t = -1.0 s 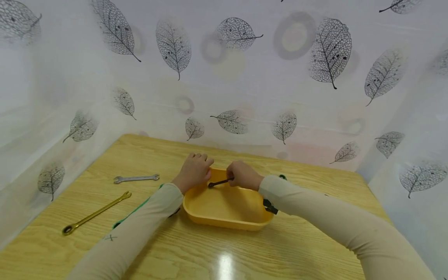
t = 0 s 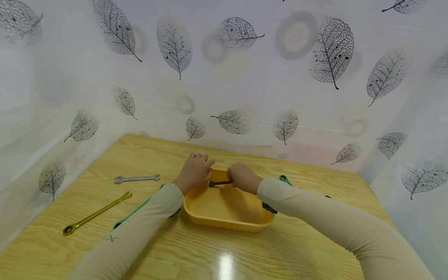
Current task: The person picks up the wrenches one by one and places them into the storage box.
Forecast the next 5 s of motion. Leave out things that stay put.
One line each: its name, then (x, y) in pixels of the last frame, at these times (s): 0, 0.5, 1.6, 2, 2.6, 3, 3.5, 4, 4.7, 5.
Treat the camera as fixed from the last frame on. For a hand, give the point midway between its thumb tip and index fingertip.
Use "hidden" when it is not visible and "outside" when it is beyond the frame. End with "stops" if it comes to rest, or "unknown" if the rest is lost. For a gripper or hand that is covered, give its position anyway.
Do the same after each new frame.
right hand: (232, 185) (233, 184) (229, 183) (228, 185) (228, 185) (228, 185) (230, 186) (233, 183) (255, 168) (272, 166)

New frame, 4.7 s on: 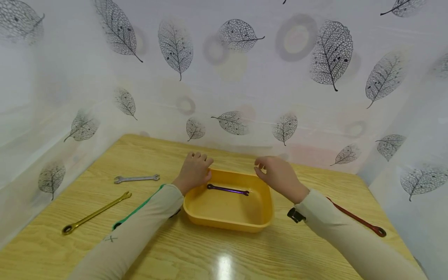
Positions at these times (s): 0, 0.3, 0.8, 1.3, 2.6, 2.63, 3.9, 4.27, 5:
right hand: (255, 169) (272, 167) (287, 166) (295, 171) (294, 190) (294, 190) (296, 197) stops

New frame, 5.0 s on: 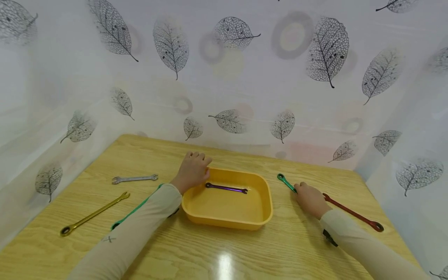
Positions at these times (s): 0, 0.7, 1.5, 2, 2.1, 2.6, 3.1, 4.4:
right hand: (296, 195) (297, 195) (298, 197) (298, 198) (299, 199) (300, 199) (300, 199) (306, 196)

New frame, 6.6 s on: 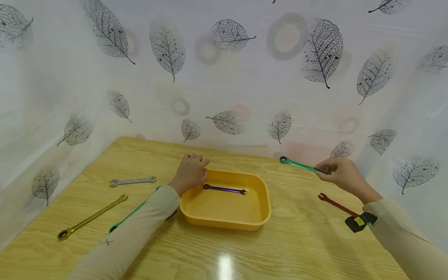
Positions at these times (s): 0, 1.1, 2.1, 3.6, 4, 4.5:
green ratchet wrench: (305, 166) (293, 162) (279, 164) (240, 170) (235, 173) (230, 179)
right hand: (317, 173) (304, 168) (290, 170) (250, 174) (245, 175) (238, 180)

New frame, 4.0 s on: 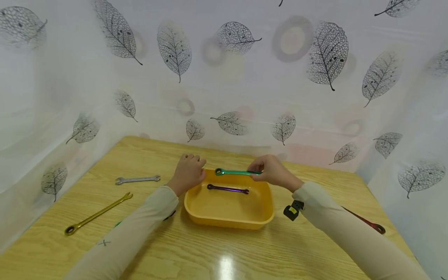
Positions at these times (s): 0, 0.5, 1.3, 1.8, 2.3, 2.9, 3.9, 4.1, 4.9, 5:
green ratchet wrench: (239, 173) (234, 179) (225, 182) (221, 185) (219, 185) (219, 186) (219, 189) (220, 190) (222, 194) (221, 194)
right hand: (249, 175) (241, 181) (231, 183) (224, 186) (222, 186) (223, 187) (226, 191) (225, 192) stops

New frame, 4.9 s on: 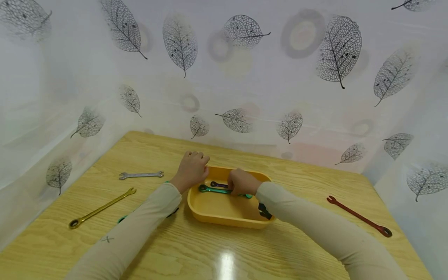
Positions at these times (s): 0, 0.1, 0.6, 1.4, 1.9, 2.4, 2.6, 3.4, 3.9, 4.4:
right hand: (229, 194) (229, 194) (229, 194) (230, 190) (235, 179) (247, 172) (252, 170) (293, 172) (321, 182) (349, 194)

